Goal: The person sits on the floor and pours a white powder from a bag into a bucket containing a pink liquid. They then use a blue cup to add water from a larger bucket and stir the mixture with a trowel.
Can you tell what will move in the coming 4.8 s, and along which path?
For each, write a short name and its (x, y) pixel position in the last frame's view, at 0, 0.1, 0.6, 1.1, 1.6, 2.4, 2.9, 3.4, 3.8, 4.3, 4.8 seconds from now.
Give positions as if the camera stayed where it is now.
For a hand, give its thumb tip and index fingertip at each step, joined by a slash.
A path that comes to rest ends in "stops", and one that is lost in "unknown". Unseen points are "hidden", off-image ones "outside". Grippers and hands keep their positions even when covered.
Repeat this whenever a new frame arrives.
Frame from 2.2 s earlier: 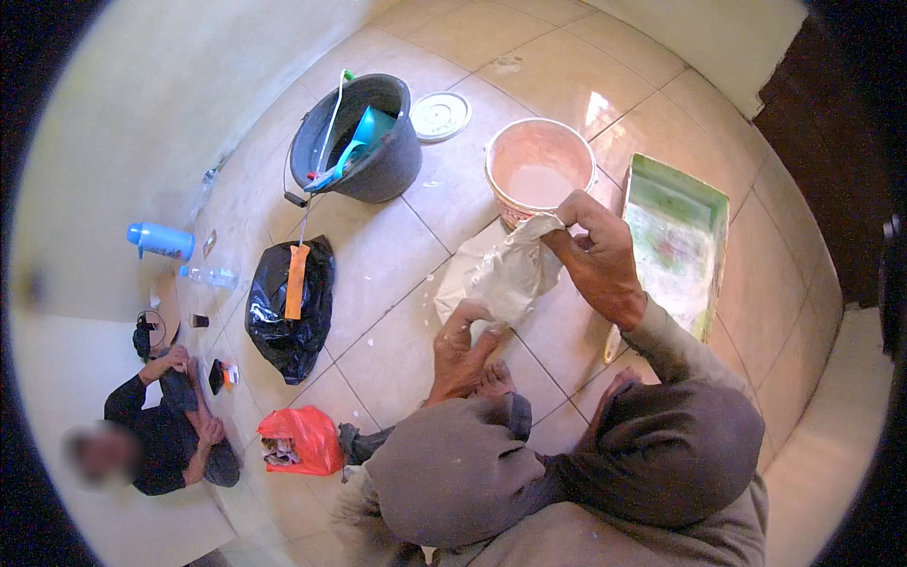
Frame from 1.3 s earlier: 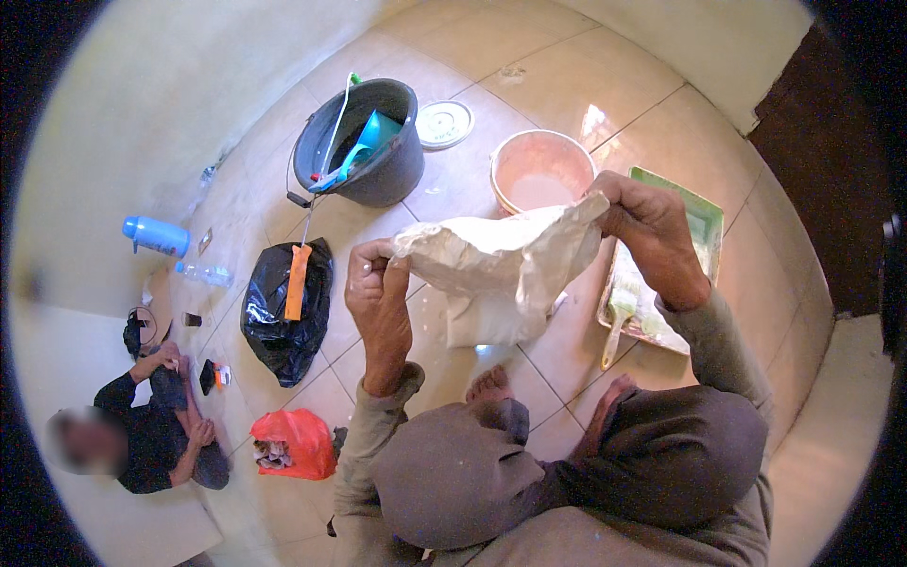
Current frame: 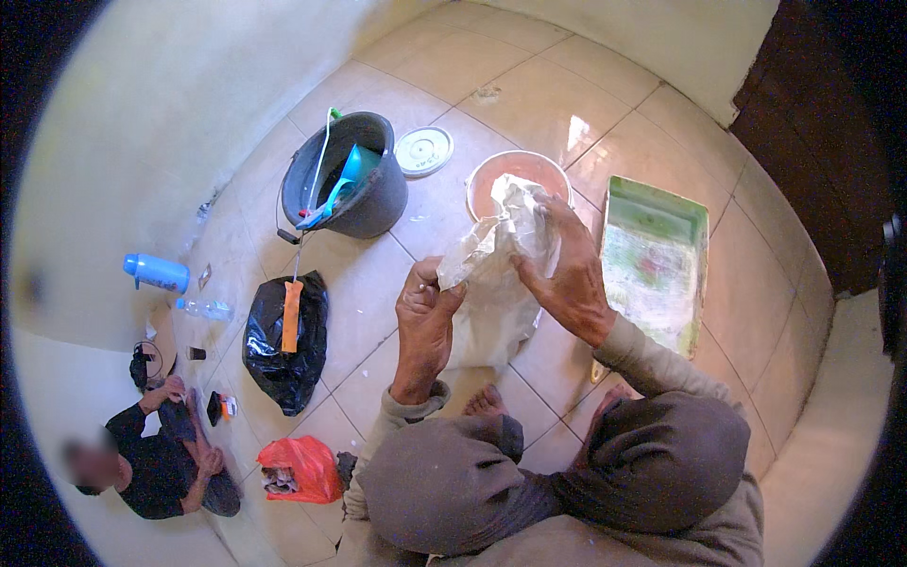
white plastic bag of powder: (496, 276) (497, 271) (479, 269) (458, 275) (471, 262) (463, 269) (476, 258) (475, 276) (474, 256) (496, 255) (520, 247)
left hand: (460, 280)/(451, 266) (448, 280)/(439, 265) (361, 260)/(361, 252) (322, 254)/(326, 250) (341, 254)/(351, 250) (355, 244)/(365, 232) (365, 240)/(371, 232) (411, 200)/(427, 209) (368, 206)/(398, 200) (431, 189)/(449, 200) (501, 191)/(481, 181)
right hand: (519, 256)/(547, 205) (553, 245)/(563, 220) (605, 240)/(605, 235) (651, 224)/(652, 222) (622, 209)/(622, 206) (607, 205)/(597, 192) (610, 173)/(599, 166) (531, 183)/(518, 184) (591, 172)/(574, 176) (579, 153)/(569, 153) (536, 147)/(534, 148)

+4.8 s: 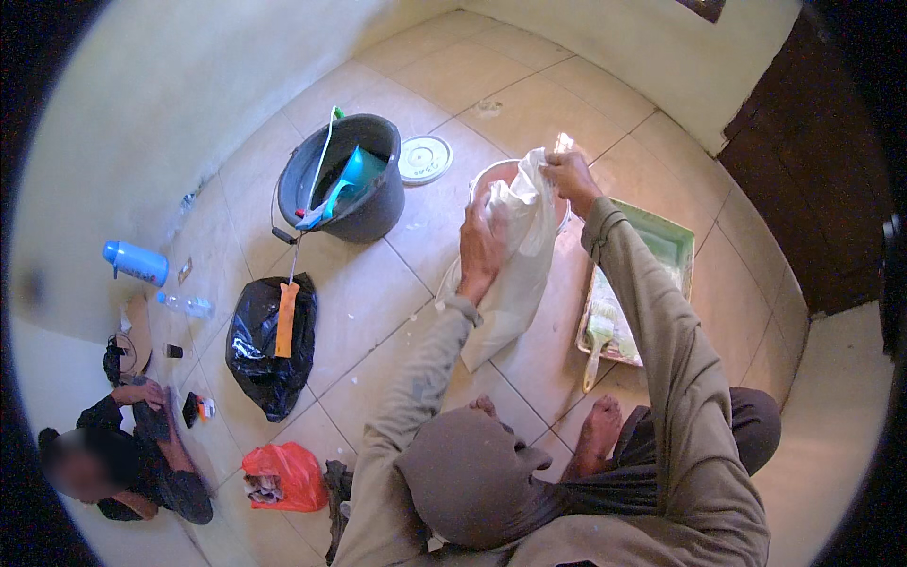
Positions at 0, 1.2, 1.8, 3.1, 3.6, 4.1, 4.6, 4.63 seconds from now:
white plastic bag of powder: (517, 262) (495, 280) (508, 285) (530, 297) (532, 296) (546, 304) (563, 264) (568, 258)
left hand: (505, 207)/(484, 195) (474, 305)/(455, 268) (500, 314)/(493, 301) (489, 295)/(522, 293) (511, 280)/(546, 279) (542, 257)/(577, 256) (547, 182)/(588, 194) (547, 178)/(590, 192)
right hand: (538, 166)/(536, 166) (495, 323)/(510, 308) (511, 328)/(508, 325) (491, 328)/(494, 299) (515, 334)/(509, 314) (586, 255)/(594, 241) (607, 222)/(599, 217) (611, 217)/(601, 213)

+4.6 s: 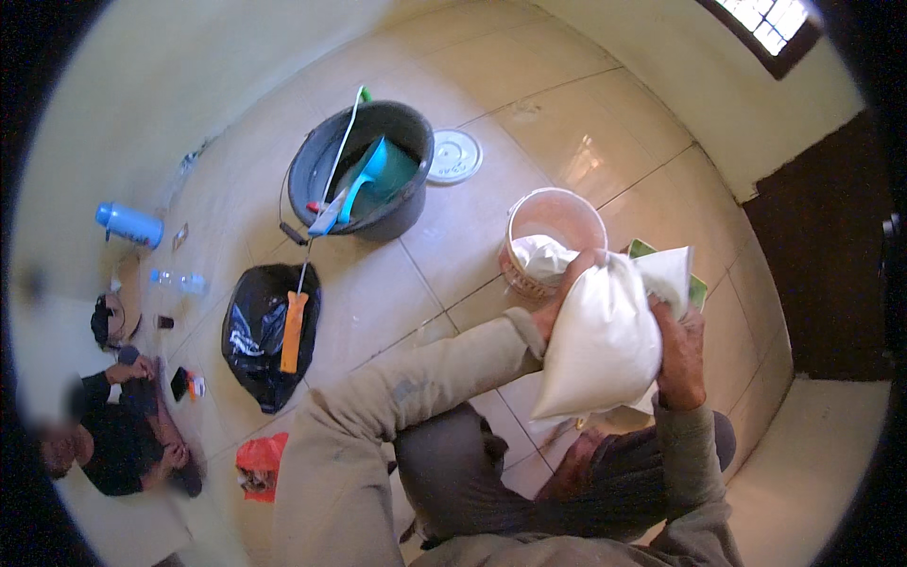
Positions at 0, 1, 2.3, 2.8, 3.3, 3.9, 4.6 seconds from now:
white plastic bag of powder: (602, 329) (671, 279) (651, 298) (656, 300) (639, 278) (638, 271) (665, 283)
left hand: (601, 240)/(640, 268) (627, 192)/(669, 201) (642, 228)/(670, 239) (633, 220)/(661, 218) (624, 215)/(660, 211) (620, 211)/(637, 208) (634, 218)/(651, 222)
right hand: (654, 300)/(644, 287) (713, 237)/(698, 230) (650, 281)/(668, 206) (655, 282)/(658, 253) (641, 267)/(646, 243) (646, 329)/(659, 268) (684, 300)/(686, 270)

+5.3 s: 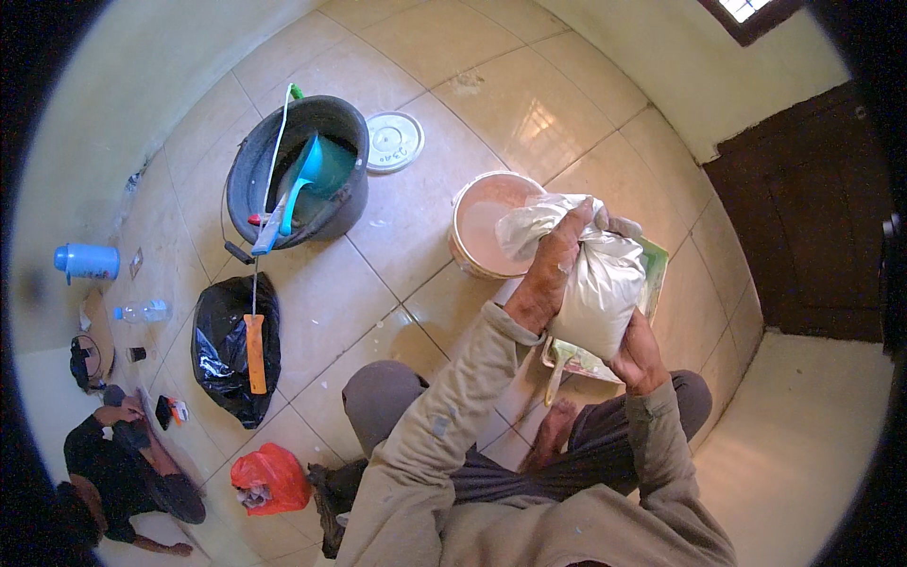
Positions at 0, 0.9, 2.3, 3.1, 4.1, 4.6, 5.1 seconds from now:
white plastic bag of powder: (598, 281) (599, 280) (584, 292) (585, 308) (573, 308) (574, 315) (576, 318)
left hand: (594, 210)/(617, 215) (593, 214)/(616, 210) (589, 233)/(605, 233) (560, 229)/(573, 230) (547, 219)/(563, 223) (541, 223)/(549, 223) (532, 218)/(549, 217)
right hand: (624, 293)/(597, 284) (602, 266)/(610, 234) (590, 255)/(591, 248) (576, 288)/(594, 280) (573, 285)/(590, 283) (574, 308)/(591, 305) (591, 306)/(602, 303)

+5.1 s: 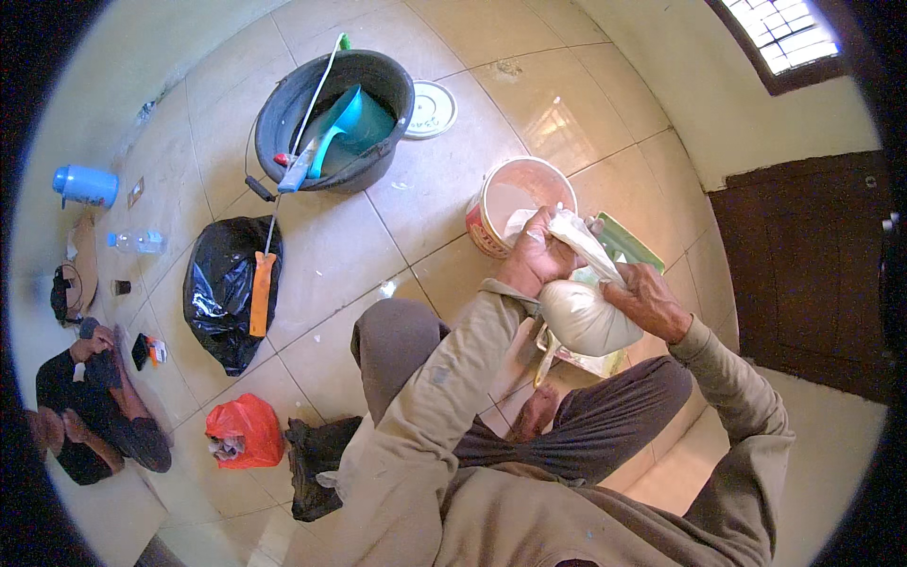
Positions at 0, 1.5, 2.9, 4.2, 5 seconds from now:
white plastic bag of powder: (585, 301) (576, 290) (576, 323) (576, 319) (568, 315)
left hand: (556, 204)/(572, 205) (534, 229)/(560, 223) (542, 204)/(551, 206) (537, 215)/(541, 221) (536, 205)/(541, 211)
right hand: (603, 290)/(611, 291) (591, 276)/(585, 292) (600, 305)/(605, 324) (601, 298)/(595, 322) (587, 308)/(581, 321)

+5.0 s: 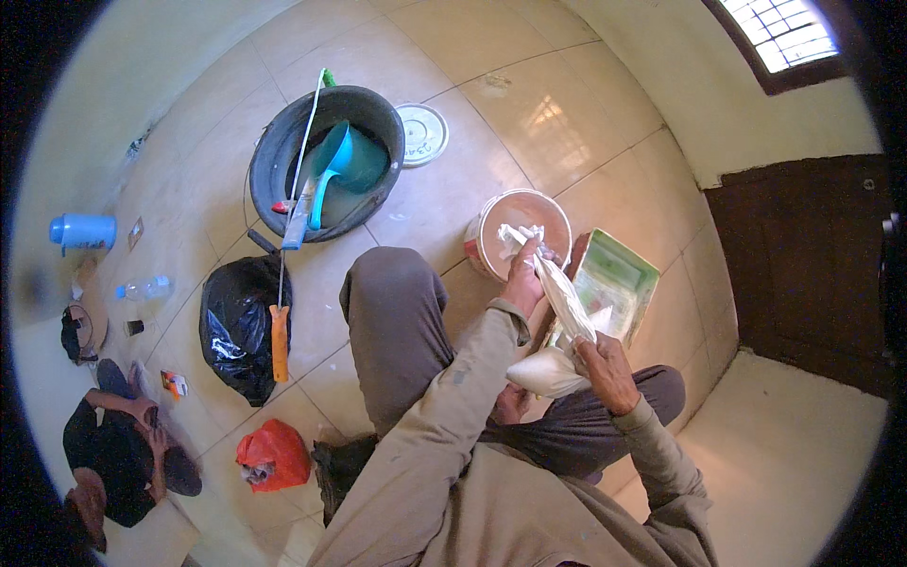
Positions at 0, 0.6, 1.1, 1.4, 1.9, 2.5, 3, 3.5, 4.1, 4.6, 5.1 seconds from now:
white plastic bag of powder: (564, 340) (569, 354) (576, 345) (578, 339) (579, 342) (581, 340) (585, 339) (585, 332) (561, 296) (563, 301) (562, 319)
left hand: (531, 231)/(537, 236) (534, 234)/(539, 235) (522, 229)/(539, 228) (523, 238)/(538, 234) (529, 242)/(540, 237) (535, 243)/(541, 239) (535, 247)/(541, 247) (539, 240)/(563, 241) (534, 263)/(561, 260) (532, 275)/(556, 271) (546, 270)/(567, 274)
right hand: (580, 340)/(575, 349) (590, 352)/(586, 359) (604, 338)/(593, 331) (609, 334)/(596, 329) (607, 338)/(594, 331) (610, 332)/(597, 332) (613, 330)/(600, 323) (616, 316)/(601, 310) (571, 250)/(561, 248) (568, 261)/(558, 258) (587, 309)/(585, 285)

